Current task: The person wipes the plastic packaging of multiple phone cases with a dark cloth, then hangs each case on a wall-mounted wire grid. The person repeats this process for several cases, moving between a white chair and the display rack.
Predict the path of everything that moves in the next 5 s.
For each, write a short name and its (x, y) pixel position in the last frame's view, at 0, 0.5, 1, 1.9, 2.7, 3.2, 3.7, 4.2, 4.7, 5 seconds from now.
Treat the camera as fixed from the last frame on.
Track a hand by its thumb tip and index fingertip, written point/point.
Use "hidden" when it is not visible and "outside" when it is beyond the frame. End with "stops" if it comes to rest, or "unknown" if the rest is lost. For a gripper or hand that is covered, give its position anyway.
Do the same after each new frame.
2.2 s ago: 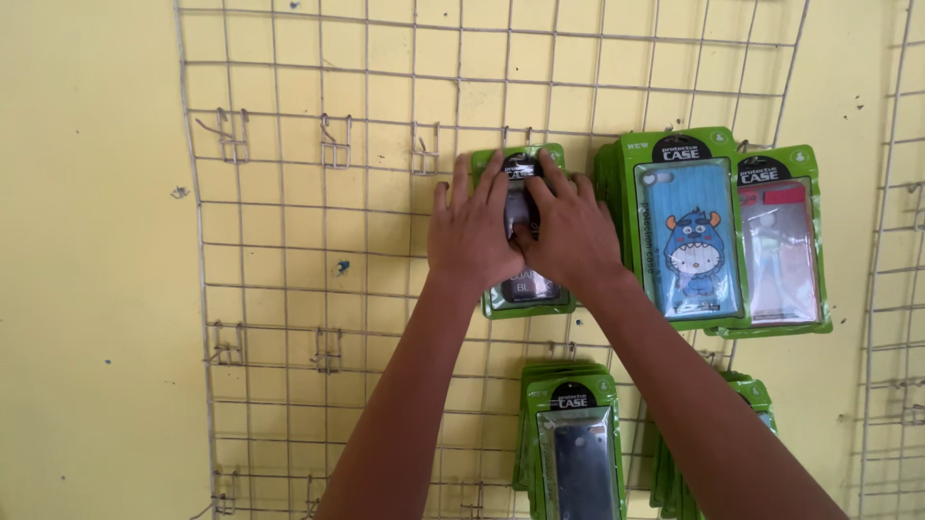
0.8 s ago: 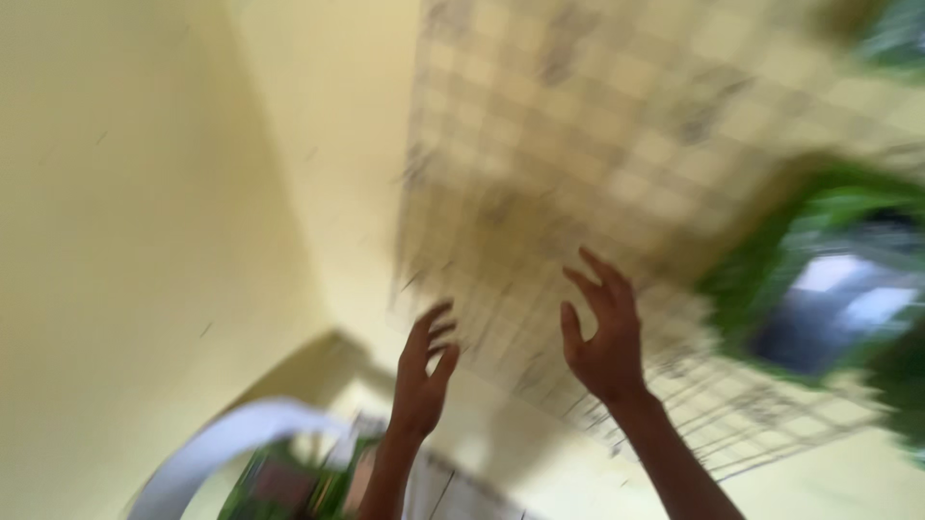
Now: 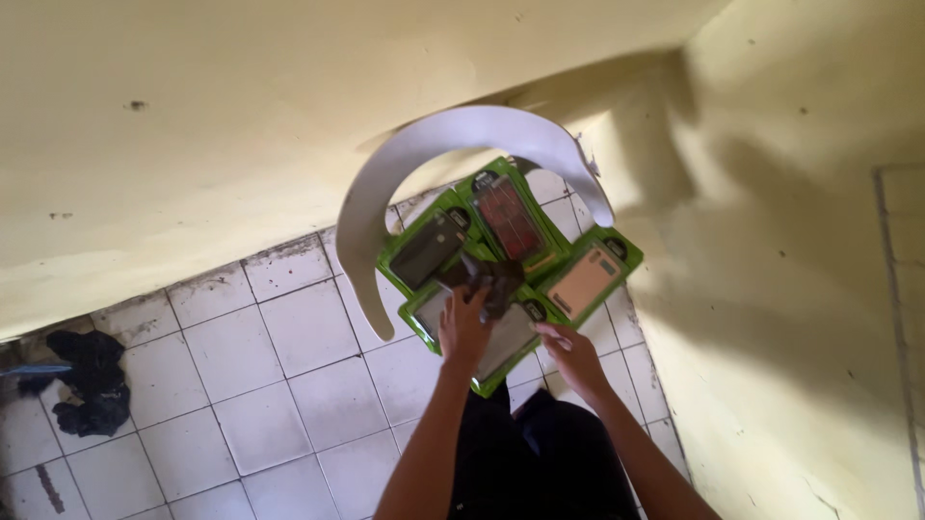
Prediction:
dark cloth: (488, 282) (560, 278) (624, 266) (707, 221) (574, 313) (505, 443) (713, 260) (343, 384) outside (423, 466)
packaged red spider phone case: (507, 217) (507, 217) (506, 206) (565, 253) (373, 199) (496, 347) (463, 439) (424, 372) (354, 397) (388, 367)
left hand: (495, 326)/(486, 291) (520, 290)/(526, 270) (525, 229)/(468, 217) (566, 293)/(549, 233) (300, 226)/(338, 161) (388, 323)/(511, 273) (399, 420)/(521, 336) (372, 361)/(419, 283) (256, 365)/(381, 276) (302, 342)/(429, 283)
right hand: (545, 338)/(540, 326) (568, 285)/(555, 277) (634, 274)/(623, 270) (680, 248)/(689, 221) (586, 343)/(571, 289) (521, 475)/(476, 421) (730, 302)/(714, 239) (450, 429)/(337, 341) outside/(352, 517) (501, 478)/(426, 409)

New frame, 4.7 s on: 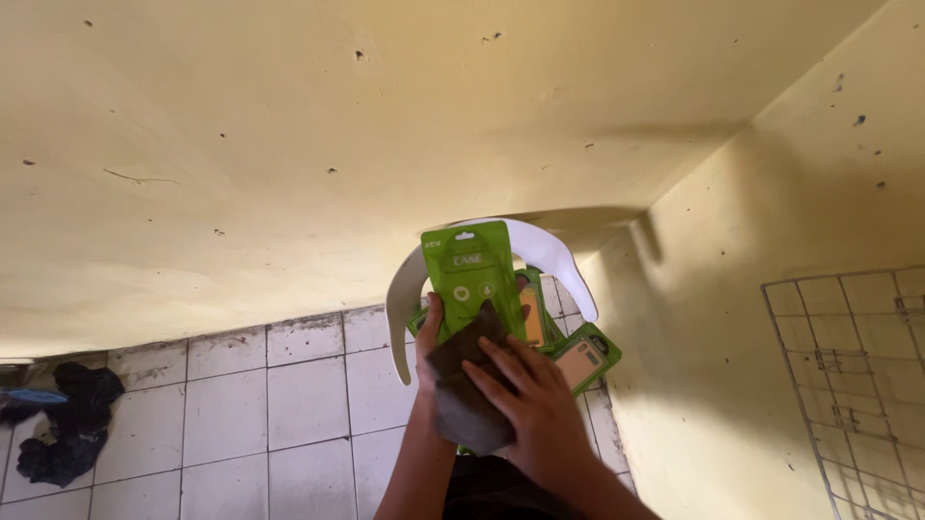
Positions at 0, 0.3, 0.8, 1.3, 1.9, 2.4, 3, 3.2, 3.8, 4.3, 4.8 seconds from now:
dark cloth: (468, 387) (493, 357) (507, 277) (512, 329) (540, 348) stops
packaged red spider phone case: (474, 306) (483, 306) (487, 342) (436, 366) (505, 339) (759, 516) outside outside hidden hidden hidden
left hand: (429, 290)/(490, 261) (439, 293)/(503, 276) (456, 320)/(503, 319) (413, 349)/(450, 343) (467, 315)/(524, 316) (755, 499)/(761, 453) outside outside unknown
right hand: (480, 434)/(465, 361) (525, 390)/(499, 326) (534, 308)/(521, 261) (512, 334)/(519, 325) (571, 363)/(580, 353) outside outside outside unknown

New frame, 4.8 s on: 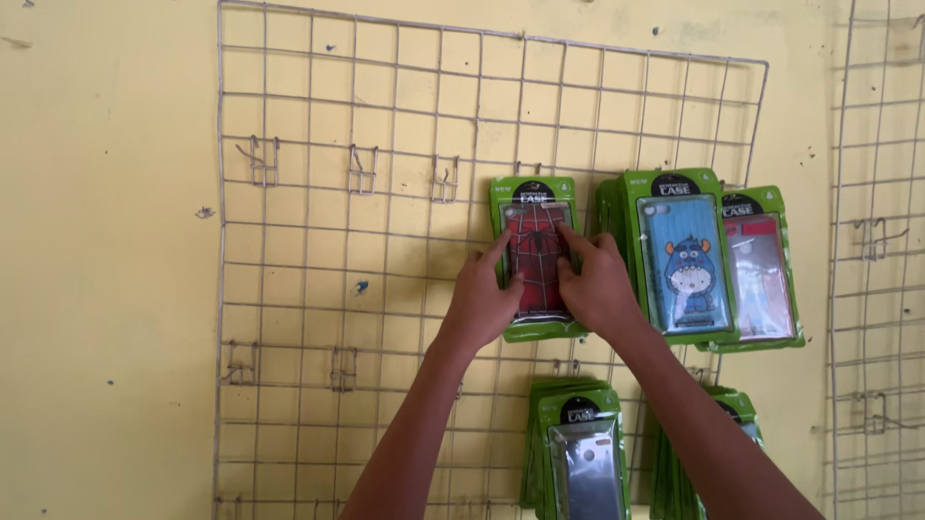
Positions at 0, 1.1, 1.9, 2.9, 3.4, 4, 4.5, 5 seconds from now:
packaged red spider phone case: (536, 256) (581, 321) hidden hidden hidden hidden hidden hidden
left hand: (522, 280)/(505, 232) (467, 443)/(459, 392) outside outside outside outside outside outside
right hand: (562, 264)/(562, 223) (488, 447)/(494, 403) outside outside outside outside outside outside

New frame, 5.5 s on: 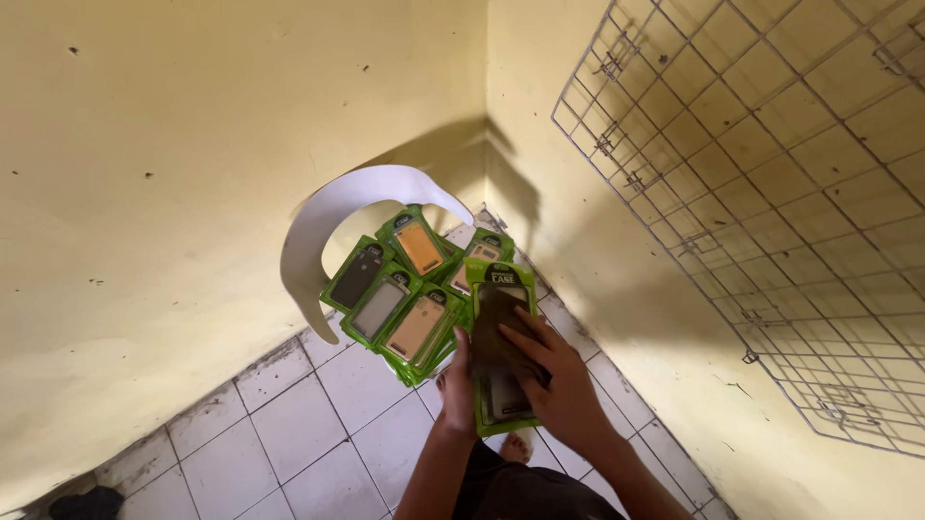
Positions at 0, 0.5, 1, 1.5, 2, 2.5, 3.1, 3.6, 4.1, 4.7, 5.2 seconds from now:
dark cloth: (503, 335) (532, 301) (468, 287) (420, 328) (435, 278) (419, 253) stops
packaged gray black-edged phone case: (504, 348) (511, 352) (480, 338) (419, 299) (369, 303) (364, 308) (525, 269) (855, 364) hidden hidden hidden
left hand: (468, 334)/(502, 324) (440, 368)/(511, 328) (447, 318)/(471, 296) (383, 286)/(433, 257) (350, 300)/(357, 293) (352, 301)/(360, 301) (512, 243)/(520, 230) (842, 368)/(859, 270) unknown
right hand: (530, 372)/(514, 329) (556, 265)/(567, 219) (475, 340)/(463, 291) (435, 411)/(416, 367) (442, 289)/(443, 268) (424, 297)/(421, 262) (551, 284)/(542, 287) (878, 425)/(870, 404) unknown

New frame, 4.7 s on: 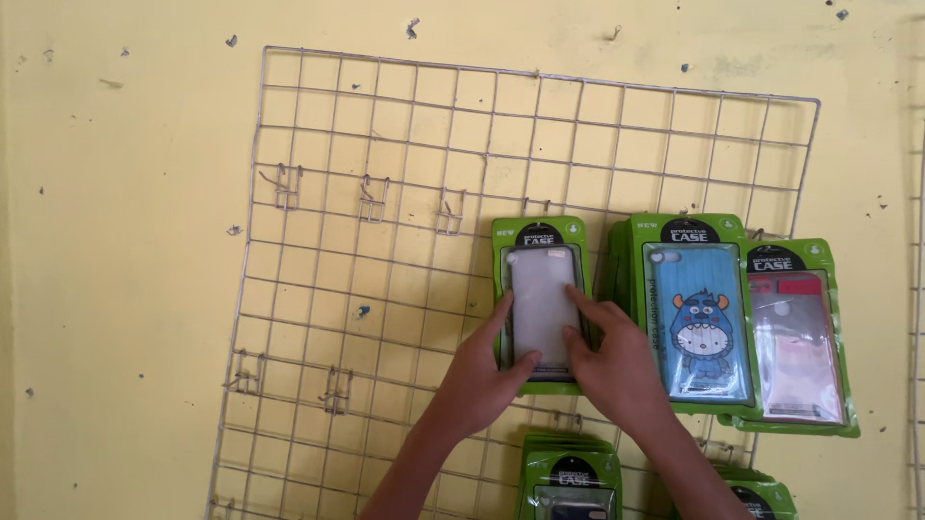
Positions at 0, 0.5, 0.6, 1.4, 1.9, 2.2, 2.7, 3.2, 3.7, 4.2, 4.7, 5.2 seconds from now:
packaged gray black-edged phone case: (541, 305) (544, 305) (546, 306) (597, 388) hidden hidden hidden hidden hidden hidden hidden hidden
left hand: (538, 356)/(505, 289) (531, 364)/(507, 293) (528, 372)/(505, 300) outside outside outside unknown
right hand: (568, 335)/(570, 287) (556, 366)/(571, 299) (557, 374)/(573, 305) outside outside outside outside outside outside outside outside outside

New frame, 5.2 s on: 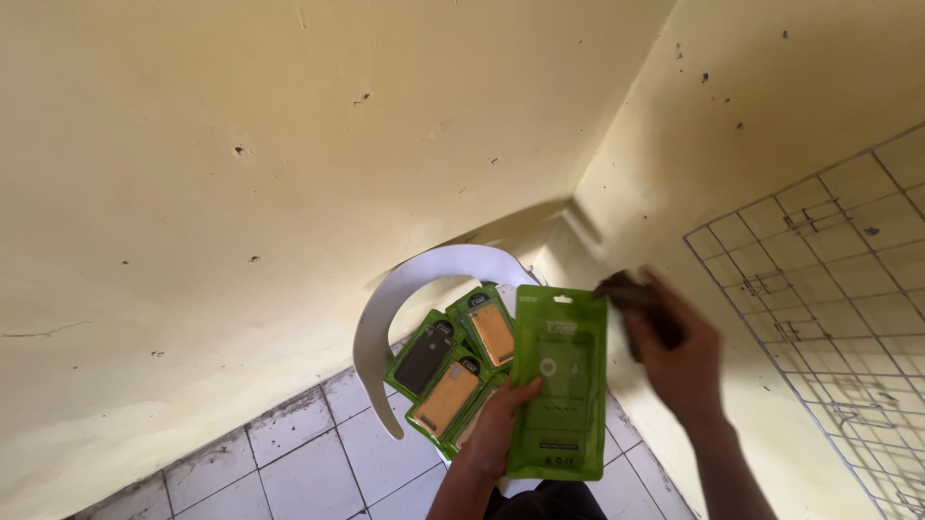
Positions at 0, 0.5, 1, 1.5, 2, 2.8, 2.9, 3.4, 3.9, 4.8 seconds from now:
dark cloth: (639, 306) (522, 310) (536, 335) (506, 366) (594, 376) (558, 308) (536, 315) (517, 402) (526, 376) (463, 368)
packaged clear phone case: (558, 383) (553, 366) (535, 346) (514, 351) (524, 341) (537, 379) (532, 380) (490, 323) (513, 344) (421, 420)
left hand: (534, 381)/(550, 364) (506, 341)/(538, 330) (500, 326)/(533, 323) (487, 340)/(518, 329) (498, 329)/(491, 307) (509, 360)/(551, 356) (501, 350)/(538, 343) (437, 306)/(506, 281) (471, 334)/(516, 324) (385, 403)/(403, 399)
right hand: (629, 319)/(643, 268) (531, 340)/(515, 290) (566, 366)/(535, 319) (528, 404)/(497, 355) (600, 379)/(593, 358) (561, 338)/(580, 285) (525, 359)/(522, 310) (524, 454)/(502, 401) (517, 380)/(504, 339) (462, 382)/(465, 364)

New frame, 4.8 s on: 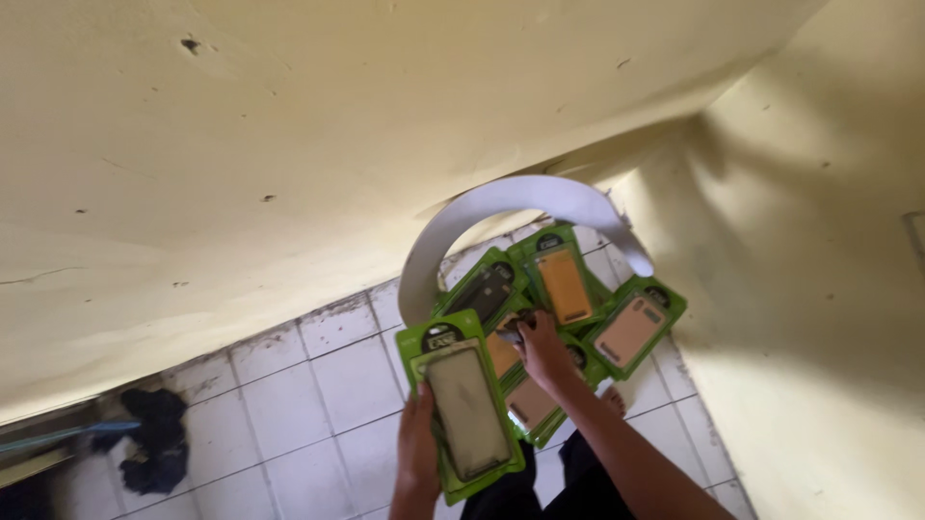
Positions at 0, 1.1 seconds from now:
packaged clear phone case: (461, 406) outside
left hand: (419, 385)/(441, 375) outside
right hand: (514, 344)/(520, 323) outside

